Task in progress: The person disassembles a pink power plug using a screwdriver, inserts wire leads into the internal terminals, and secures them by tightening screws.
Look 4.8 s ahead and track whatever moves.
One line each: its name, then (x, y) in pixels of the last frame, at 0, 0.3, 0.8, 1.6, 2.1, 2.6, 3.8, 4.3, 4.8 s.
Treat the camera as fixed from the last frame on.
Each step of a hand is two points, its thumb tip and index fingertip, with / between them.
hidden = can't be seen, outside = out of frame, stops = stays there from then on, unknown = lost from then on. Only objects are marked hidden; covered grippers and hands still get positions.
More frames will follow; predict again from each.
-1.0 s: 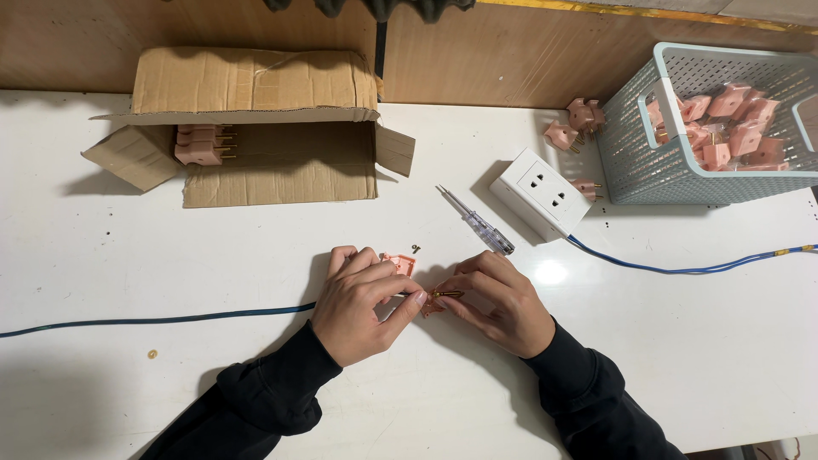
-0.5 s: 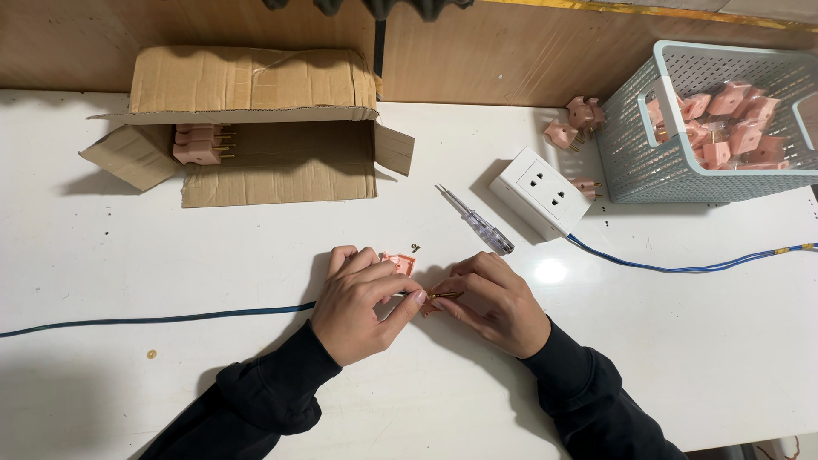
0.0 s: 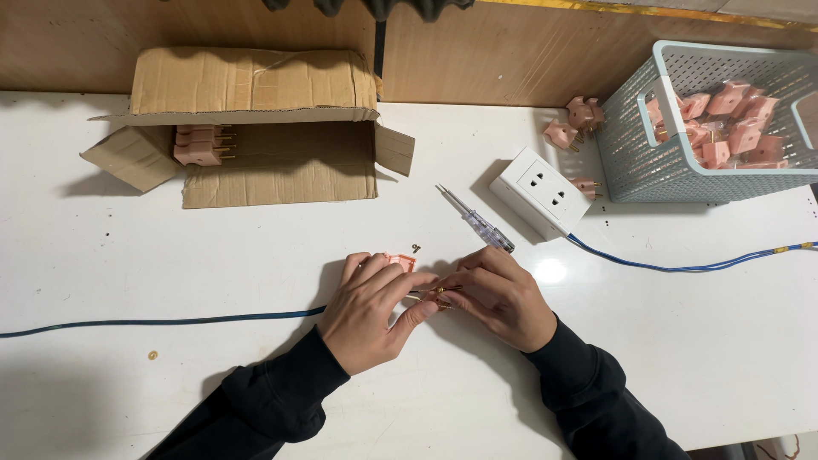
left hand: (436, 304)/(436, 285) (434, 309)/(446, 271) (441, 325)/(444, 263) (420, 312)/(436, 274) (420, 310)/(431, 287) (417, 313)/(429, 284) (418, 316)/(427, 288) stops

